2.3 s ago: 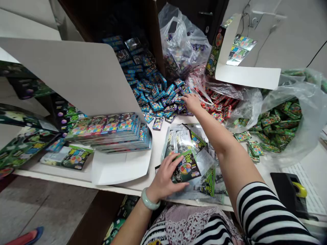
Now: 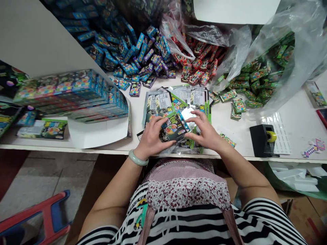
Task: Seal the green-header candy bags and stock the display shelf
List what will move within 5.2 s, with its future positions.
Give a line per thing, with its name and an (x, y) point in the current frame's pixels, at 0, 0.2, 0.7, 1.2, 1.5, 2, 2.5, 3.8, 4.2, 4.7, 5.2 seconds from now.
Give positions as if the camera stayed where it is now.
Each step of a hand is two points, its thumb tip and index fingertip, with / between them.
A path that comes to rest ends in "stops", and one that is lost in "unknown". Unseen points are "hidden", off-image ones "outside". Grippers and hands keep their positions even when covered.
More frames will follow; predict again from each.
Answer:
green and black candy bag: (172, 128) (175, 129) (180, 147) (180, 154) (178, 148) stops
small blue candy box: (182, 122) (183, 120) (177, 130) (178, 137) (178, 132) (178, 134) (179, 134) (175, 130) (175, 129) (175, 128) (178, 130)
left hand: (174, 139)/(168, 117) (180, 139)/(171, 116) (174, 144)/(167, 128) (175, 148)/(173, 136) (171, 146)/(168, 133) (171, 138)/(170, 134) (176, 140)/(174, 135) (172, 137)/(174, 133) (175, 137)/(174, 132) (175, 136)/(172, 133) (178, 137)/(173, 134)
right hand: (185, 133)/(185, 119) (184, 133)/(184, 121) (184, 136)/(180, 131) (184, 141)/(181, 139) (189, 137)/(189, 128) (189, 135)/(190, 136) (185, 136)/(189, 137) (179, 127)/(182, 129) (178, 127)/(182, 129) (178, 126)/(182, 129) (177, 127)/(184, 126)

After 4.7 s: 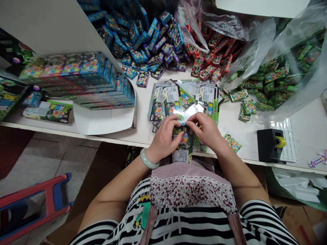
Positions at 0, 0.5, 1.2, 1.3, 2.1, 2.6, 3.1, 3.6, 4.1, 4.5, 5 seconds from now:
green and black candy bag: (183, 144) (184, 144) (183, 147) (184, 147) (182, 146) (182, 146) (183, 148) (183, 145) (191, 145) (190, 143) (179, 133)
small blue candy box: (182, 124) (185, 126) (187, 130) (188, 130) (181, 128) (182, 128) (183, 131) (182, 128) (191, 128) hidden hidden
left hand: (181, 132)/(180, 128) (184, 134)/(181, 130) (183, 132)/(181, 132) (184, 134)/(181, 133) (178, 125)/(176, 126) (180, 126)/(176, 128) (177, 135)/(175, 136) (175, 133)/(176, 129) (184, 133)/(184, 127) (185, 130)/(185, 124) (175, 116)/(172, 113)
right hand: (186, 123)/(189, 125) (185, 123)/(192, 122) (188, 133)/(190, 131) (189, 135)/(191, 132) (192, 132)/(182, 130) (191, 133)/(183, 132) (190, 134)/(189, 133) (188, 132)/(185, 129) (197, 132)/(193, 130) (197, 129)/(194, 128) (203, 127)/(202, 117)

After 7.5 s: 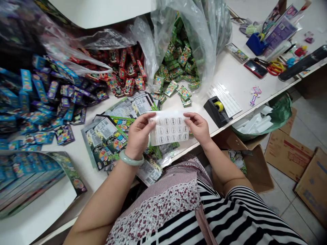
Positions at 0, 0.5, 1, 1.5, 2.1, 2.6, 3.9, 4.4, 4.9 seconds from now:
white sheet of round stickers: (170, 128) (165, 131) (164, 140) (165, 139) (168, 143) (167, 142) (179, 146) (186, 145) (177, 150)
left hand: (157, 123)/(154, 116) (154, 128)/(152, 128) (152, 130)/(147, 129) (154, 132)/(151, 131) (154, 131)/(151, 134) (152, 130)/(150, 136) unknown
right hand: (184, 119)/(184, 115) (180, 126)/(180, 125) (175, 129)/(180, 130) (172, 133)/(175, 130) (174, 132)/(179, 133) (175, 133)/(180, 133) (186, 143)/(190, 139) (190, 146)/(195, 140) (186, 142)/(190, 141)

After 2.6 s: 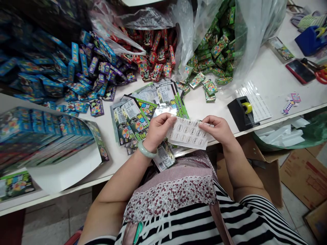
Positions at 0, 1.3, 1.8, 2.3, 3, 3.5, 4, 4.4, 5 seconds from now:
white sheet of round stickers: (189, 133) (204, 142) (211, 144) (198, 144) (190, 143) (191, 143) (190, 144) stops
right hand: (198, 125)/(202, 127) (207, 138)/(212, 135) (211, 142)/(217, 138) (206, 138)/(211, 137) (201, 137)/(205, 138) (201, 137)/(204, 138) (200, 137)/(204, 138) (198, 137)/(203, 139) (197, 137)/(201, 139)

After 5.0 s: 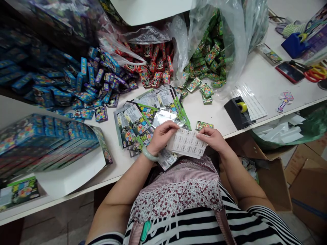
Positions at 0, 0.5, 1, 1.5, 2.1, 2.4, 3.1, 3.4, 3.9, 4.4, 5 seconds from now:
green and black candy bag: (166, 157) (166, 157) (166, 157) (166, 157) (166, 157) (166, 157) (166, 157) (166, 157) (166, 157) (166, 157) (160, 148)
white sheet of round stickers: (187, 143) (185, 144) (186, 143) (186, 142) (184, 134) (181, 128) (204, 121) (206, 121) (206, 125) stops
left hand: (179, 128)/(178, 129) (178, 129)/(176, 126) (176, 128)/(178, 129) (178, 131)/(175, 115) (174, 128)/(166, 110) (170, 123)/(159, 108) (197, 121)/(196, 105) (196, 120)/(193, 106) (198, 122)/(197, 112) (162, 119)/(176, 113) (135, 135)/(129, 122)
right hand: (196, 136)/(200, 138) (194, 136)/(198, 139) (194, 136)/(199, 138) (195, 136)/(200, 137) (206, 123)/(204, 121) (207, 130)/(206, 123) (209, 131)/(206, 126) (208, 133)/(205, 127) (209, 129)/(207, 124) (176, 121)/(178, 120) (163, 127)/(169, 128)

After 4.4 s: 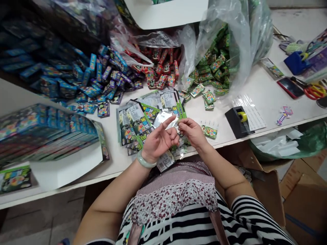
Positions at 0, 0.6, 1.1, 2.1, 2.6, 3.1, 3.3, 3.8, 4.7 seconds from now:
green and black candy bag: (163, 158) (157, 149) (158, 151) (158, 153) (158, 155) (85, 155) outside outside outside
left hand: (165, 121)/(178, 117) (136, 134)/(131, 121) (143, 139)/(141, 137) (149, 141)/(145, 138) (151, 145)/(144, 138) (59, 183)/(68, 167) outside (18, 142)/(3, 126) (159, 148)/(161, 135)
right hand: (178, 124)/(179, 123) (164, 129)/(170, 131) (158, 151)/(163, 151) (150, 133)/(153, 134) (147, 140)/(152, 136) (143, 144)/(150, 142) (144, 142)/(151, 139) (152, 138)/(156, 137) (149, 123)/(145, 110)

